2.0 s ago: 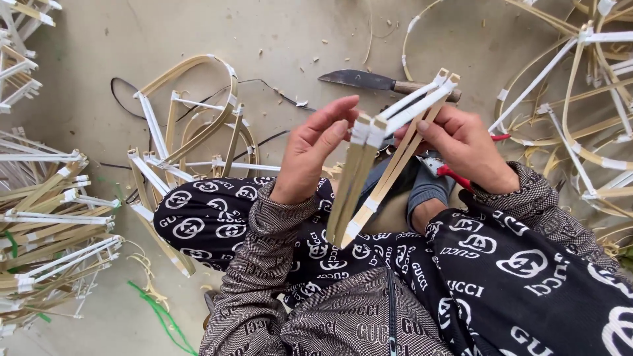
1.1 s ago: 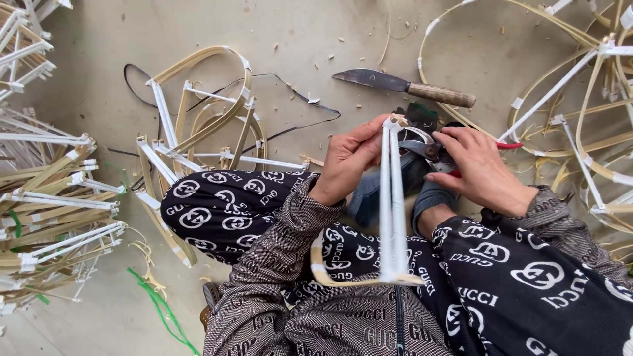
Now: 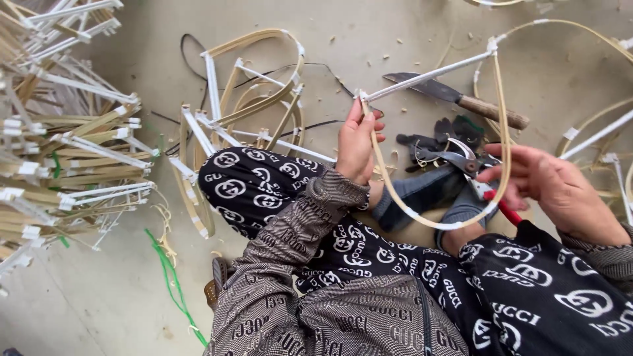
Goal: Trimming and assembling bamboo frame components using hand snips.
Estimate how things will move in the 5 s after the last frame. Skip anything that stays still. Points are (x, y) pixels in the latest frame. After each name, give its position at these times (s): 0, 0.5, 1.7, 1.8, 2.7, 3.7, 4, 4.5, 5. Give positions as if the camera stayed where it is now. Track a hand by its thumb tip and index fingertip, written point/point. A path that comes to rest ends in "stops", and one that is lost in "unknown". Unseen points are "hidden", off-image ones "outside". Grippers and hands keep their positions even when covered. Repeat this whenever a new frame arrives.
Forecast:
U-shaped bamboo frame with white crossbar: (252, 77) (255, 71) (520, 148) (514, 148) (447, 168) (393, 220) (412, 224) (414, 226) (398, 216)
red-handled snips: (477, 173) (477, 173) (477, 173) (477, 173) (477, 173) (488, 184) (493, 180) (486, 184) (462, 156)
left hand: (372, 114)/(367, 92) (251, 95)/(255, 102) (442, 222)/(461, 217) (433, 219)/(452, 212) (395, 106)/(406, 90) (417, 159)/(432, 142) (428, 165)/(442, 153) (432, 173)/(446, 159) (423, 149)/(439, 139)
right hand: (540, 159)/(492, 149) (552, 123)/(539, 103) (529, 139)/(512, 121) (531, 141)/(513, 125) (464, 242)/(469, 224) (502, 215)/(492, 158) (487, 198)/(490, 166) (477, 205)/(479, 163) (456, 170)/(458, 151)

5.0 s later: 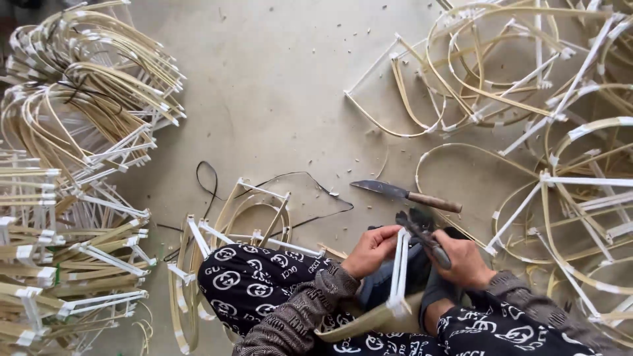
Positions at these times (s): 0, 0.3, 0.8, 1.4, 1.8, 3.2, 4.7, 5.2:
U-shaped bamboo frame with white crossbar: (381, 292) (385, 251) (433, 267) (388, 298) (397, 304) (411, 294) (412, 278) (333, 204)
red-handled snips: (427, 242) (472, 229) (491, 218) (479, 242) (488, 238) (455, 263) (434, 268) (434, 268)
knife with wooden handle: (408, 195) (408, 195) (408, 195) (408, 195) (408, 195) (408, 195) (426, 192) (461, 209)
left hand: (398, 238)/(409, 231) (351, 197)/(354, 180) (447, 228)/(454, 202) (415, 235)/(426, 224) (410, 239)/(421, 230) (425, 249)/(436, 243) (379, 281)/(382, 267) (349, 231)/(357, 213)
right hand: (428, 257)/(426, 240) (457, 236)/(451, 228) (463, 231)/(458, 219) (469, 249)/(475, 225) (479, 245)/(491, 216) (455, 279)/(457, 242) (430, 202)/(430, 186) (453, 212)/(443, 213)

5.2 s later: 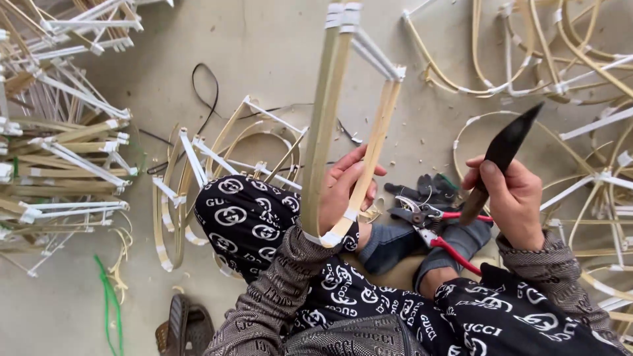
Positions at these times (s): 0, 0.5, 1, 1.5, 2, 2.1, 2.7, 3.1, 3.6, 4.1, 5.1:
U-shaped bamboo frame with white crossbar: (348, 129) (485, 190) (499, 220) (475, 203) (488, 204) (483, 207) (480, 208) (427, 159) (486, 222) (428, 133) hidden
knife with wooden handle: (497, 163) (455, 189) (468, 173) (442, 196) (466, 178) (452, 199) (469, 175) (459, 196) (484, 170) (460, 188) (477, 189)
left hand: (361, 164)/(374, 144) (392, 180)/(399, 157) (401, 199)/(412, 177) (397, 191)/(404, 169) (398, 196)/(408, 173) (398, 197)/(407, 174) (396, 198)/(406, 176) (390, 181)/(405, 165) (398, 200)/(411, 189) (385, 183)/(380, 146) (389, 139)/(393, 96)
right hand: (488, 165)/(474, 163) (434, 195)/(451, 164) (448, 174)/(468, 155) (433, 204)/(443, 181) (448, 192)/(456, 173) (445, 200)/(452, 179) (453, 193)/(458, 175) (445, 206)/(451, 184) (467, 177)/(481, 157) (451, 194)/(453, 165) (464, 195)/(474, 168)

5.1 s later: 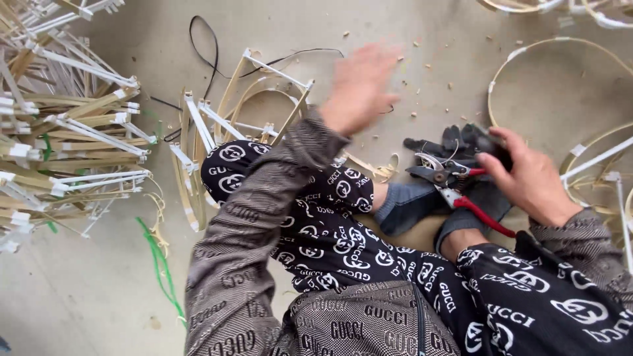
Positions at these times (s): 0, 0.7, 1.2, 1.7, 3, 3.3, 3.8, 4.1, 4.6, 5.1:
U-shaped bamboo frame with white crossbar: (263, 101) (223, 16) (333, 104) (382, 160) (413, 153) (382, 112) (378, 204) (398, 222) (387, 215) (410, 171)
red-handled snips: (451, 185) (451, 185) (471, 175) (527, 161) (513, 164) (538, 184) (485, 168) (475, 175) (468, 176) (535, 151)
knife with wooden handle: (497, 150) (523, 136) (535, 162) stops
left hand: (395, 100)/(399, 48) (212, 13)/outside (356, 69)/(361, 58) (398, 148)/(411, 141) (453, 139)/(450, 113) (412, 92)/(424, 86) (426, 148)/(439, 137) (434, 161)/(444, 152) (428, 162)/(439, 153) (375, 96)/(380, 75)
right hand: (481, 159)/(494, 128) (503, 148)/(536, 109) (476, 204)/(484, 150) (498, 178)/(498, 154) (495, 195)/(489, 149) (515, 218)/(496, 184) (477, 189)/(484, 156) (471, 197)/(478, 152) (463, 188)/(470, 159) (504, 167)/(494, 155)

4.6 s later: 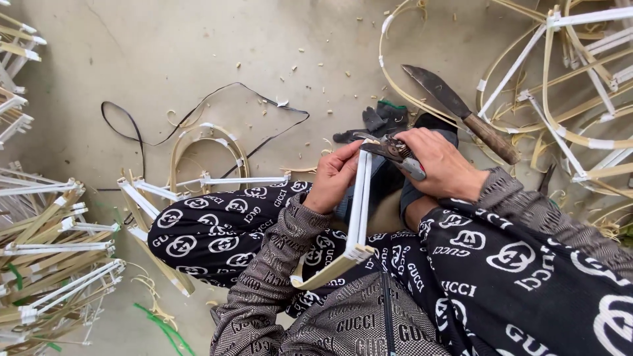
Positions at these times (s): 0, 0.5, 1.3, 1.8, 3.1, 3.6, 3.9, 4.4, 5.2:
U-shaped bamboo frame with white crossbar: (341, 222) (337, 180) (329, 228) (346, 231) (315, 122) (328, 155) outside outside outside
U-shaped bamboo frame with white crossbar: (210, 158) (210, 158) (210, 158) (210, 158) (210, 158) (210, 158) (212, 163) (215, 108) (367, 98)
red-handled snips: (400, 155) (439, 113) (415, 133) (403, 155) (416, 149) stops
left hand: (361, 156)/(370, 143) (279, 125)/(275, 104) (363, 150)/(370, 133) (358, 156)/(365, 136) (255, 123)/(243, 101) (270, 122)/(274, 100) (198, 139)/(169, 124) (164, 61)/(172, 59) (344, 191)/(383, 181)
right hand: (403, 166)/(396, 139) (420, 138)/(411, 129) (395, 163)/(392, 139) (416, 174)/(399, 133) (425, 139)/(407, 117) (397, 120)/(392, 114) outside (463, 45)/(442, 36) (424, 80)/(405, 72)

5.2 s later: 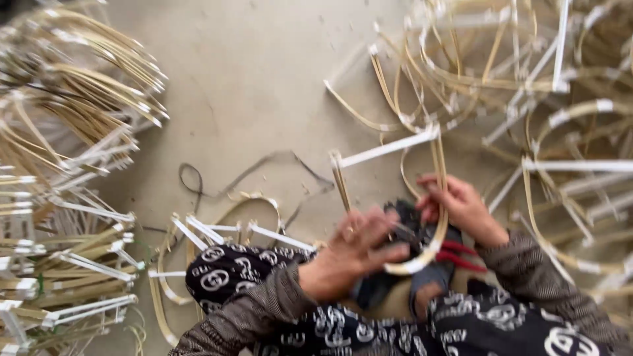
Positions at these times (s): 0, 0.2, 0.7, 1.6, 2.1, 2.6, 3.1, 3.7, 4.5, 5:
U-shaped bamboo frame with white crossbar: (391, 198) (414, 197) (426, 199) (401, 219) (385, 228) (366, 221) (390, 234) (386, 243) (359, 225) (366, 257)
red-handled snips: (427, 247) (427, 247) (427, 247) (427, 247) (427, 247) (427, 247) (427, 247) (437, 237) (482, 187) (468, 191)
left hand: (370, 255)/(402, 248) (355, 222)/(339, 174) (383, 211)/(399, 203) (342, 179)/(349, 165) (342, 184)/(341, 169) (322, 185)/(321, 173) (409, 217)/(417, 189) (375, 214)/(380, 202) (369, 222)/(373, 204) (377, 224)/(387, 212)
right hand: (433, 188)/(420, 182) (436, 183)/(421, 179) (435, 188)/(419, 183) (425, 264)/(407, 257) (406, 283)/(391, 277) (411, 252)/(397, 237) (403, 239)/(398, 239) (468, 276)/(450, 224) (463, 206)/(456, 189) (469, 233)/(446, 185)

